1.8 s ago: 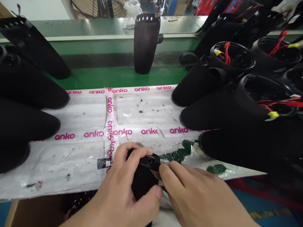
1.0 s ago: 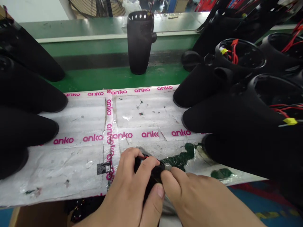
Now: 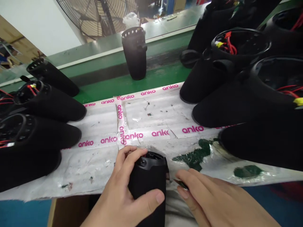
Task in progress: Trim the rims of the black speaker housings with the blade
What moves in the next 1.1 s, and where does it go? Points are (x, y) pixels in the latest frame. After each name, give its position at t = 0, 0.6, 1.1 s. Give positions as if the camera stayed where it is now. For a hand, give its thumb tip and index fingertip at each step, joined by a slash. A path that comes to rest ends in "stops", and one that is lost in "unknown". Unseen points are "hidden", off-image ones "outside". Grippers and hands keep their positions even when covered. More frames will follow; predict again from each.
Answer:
black speaker housing: (147, 189) (158, 186) (163, 184)
left hand: (154, 183)/(146, 152) (162, 188)/(168, 160) (165, 184)/(171, 156)

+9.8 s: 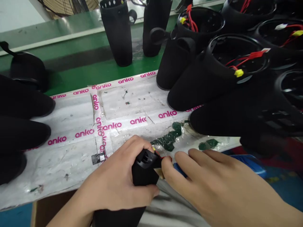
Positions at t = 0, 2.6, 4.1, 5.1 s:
black speaker housing: (137, 186) (134, 175) (133, 168) (131, 172)
blue-handled trimming blade: (169, 172) hidden (156, 159) (147, 161)
left hand: (148, 185)/(154, 159) (131, 149)/(130, 144) (138, 177)/(134, 142) (140, 175)/(134, 139)

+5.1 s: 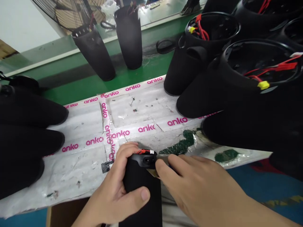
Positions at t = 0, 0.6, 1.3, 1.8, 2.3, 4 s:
black speaker housing: (142, 188) (140, 177) (126, 184) (128, 192) (152, 189) (143, 190)
blue-handled trimming blade: (157, 174) (153, 173) (162, 177) (170, 181) (175, 182) (205, 177)
left hand: (151, 191)/(143, 151) (149, 194)/(143, 150) (110, 171)/(118, 150) (140, 196)/(122, 158) (156, 190)/(152, 149) (150, 179)/(139, 146)
right hand: (176, 174)/(161, 172) (181, 181)/(160, 172) unknown

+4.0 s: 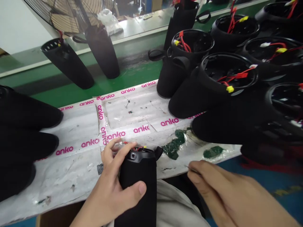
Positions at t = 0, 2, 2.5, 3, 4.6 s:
black speaker housing: (138, 186) (137, 177) (137, 177) (133, 179) (119, 184)
blue-handled trimming blade: (194, 171) hidden (152, 169) hidden (155, 171)
left hand: (145, 175)/(135, 145) (149, 180)/(123, 146) (148, 178)/(122, 146) (135, 177)/(119, 143) (99, 173)/(89, 149)

